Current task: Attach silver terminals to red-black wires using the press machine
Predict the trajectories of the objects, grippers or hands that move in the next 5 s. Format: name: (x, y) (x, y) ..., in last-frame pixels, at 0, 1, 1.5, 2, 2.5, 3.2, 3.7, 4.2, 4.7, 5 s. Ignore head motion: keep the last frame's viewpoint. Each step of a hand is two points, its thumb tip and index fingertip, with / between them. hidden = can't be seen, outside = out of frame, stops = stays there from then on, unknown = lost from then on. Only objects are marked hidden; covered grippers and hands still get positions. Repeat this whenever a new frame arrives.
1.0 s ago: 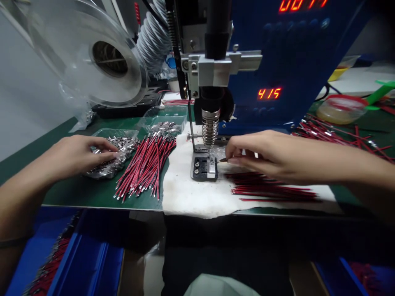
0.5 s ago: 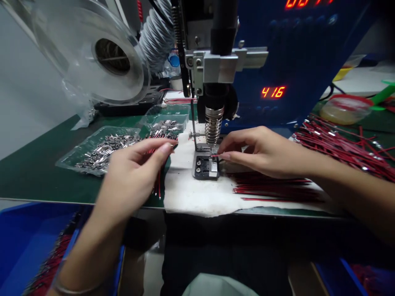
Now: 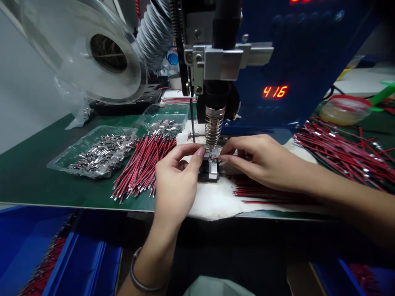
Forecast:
left hand: (206, 149)/(204, 147) (209, 154)/(206, 152) (209, 152)/(203, 156) stops

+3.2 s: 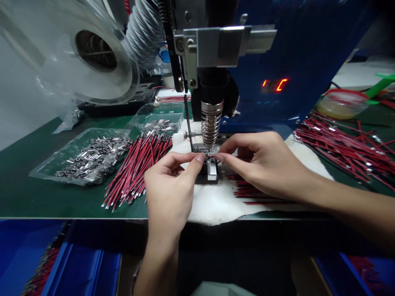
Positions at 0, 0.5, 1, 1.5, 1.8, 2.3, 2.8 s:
red-black wire: (216, 156) (217, 156) (217, 156) (217, 156) (216, 156) (216, 157) (229, 156)

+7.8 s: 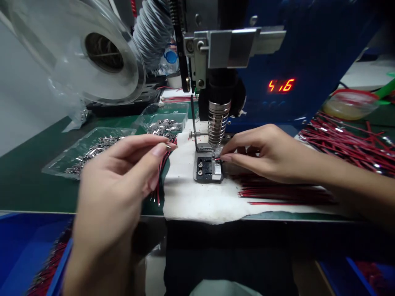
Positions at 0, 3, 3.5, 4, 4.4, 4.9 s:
silver terminal: (170, 147) (212, 154) stops
left hand: (170, 148)/(167, 139) (213, 152)/(209, 151) (213, 154)/(210, 153) stops

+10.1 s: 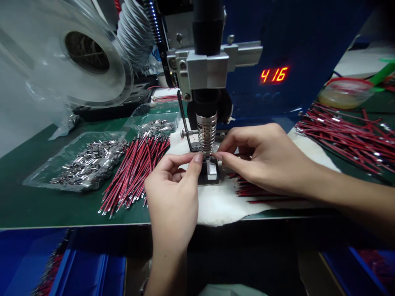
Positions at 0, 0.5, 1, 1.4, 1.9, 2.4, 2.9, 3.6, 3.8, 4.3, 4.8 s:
red-black wire: (215, 155) (214, 155) (214, 155) (214, 155) (218, 155) (225, 156) (221, 156) (220, 155) (220, 155) (217, 156) (217, 156)
right hand: (221, 155)/(221, 161) (221, 155)/(222, 160) (222, 155)/(222, 161) (223, 156)/(221, 161) (222, 157)/(219, 159) (222, 159)/(218, 159) (223, 160)/(215, 160) (222, 158)/(214, 159) (222, 159)/(216, 161) (226, 159)/(216, 161) (228, 160)/(217, 161)

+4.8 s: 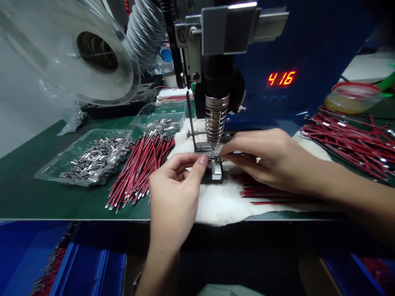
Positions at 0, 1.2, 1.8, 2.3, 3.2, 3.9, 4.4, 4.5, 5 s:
red-black wire: (222, 156) (221, 156) (221, 155) (221, 156) (221, 156) (221, 156) (222, 157) (222, 157) (234, 159)
left hand: (208, 156)/(206, 160) (208, 157)/(206, 159) (200, 154)/(203, 159) (197, 156)/(203, 157) (199, 156)/(203, 157) (199, 156)/(203, 157) (198, 155)/(202, 157) (197, 155)/(202, 156) (191, 159)/(198, 160)
right hand: (233, 160)/(222, 161) (230, 159)/(220, 160) (231, 159)/(221, 160) (230, 159)/(220, 160) (231, 159)/(220, 161) (231, 159)/(221, 161) (230, 159)/(221, 165) (230, 158)/(221, 164) (240, 163)/(230, 166)

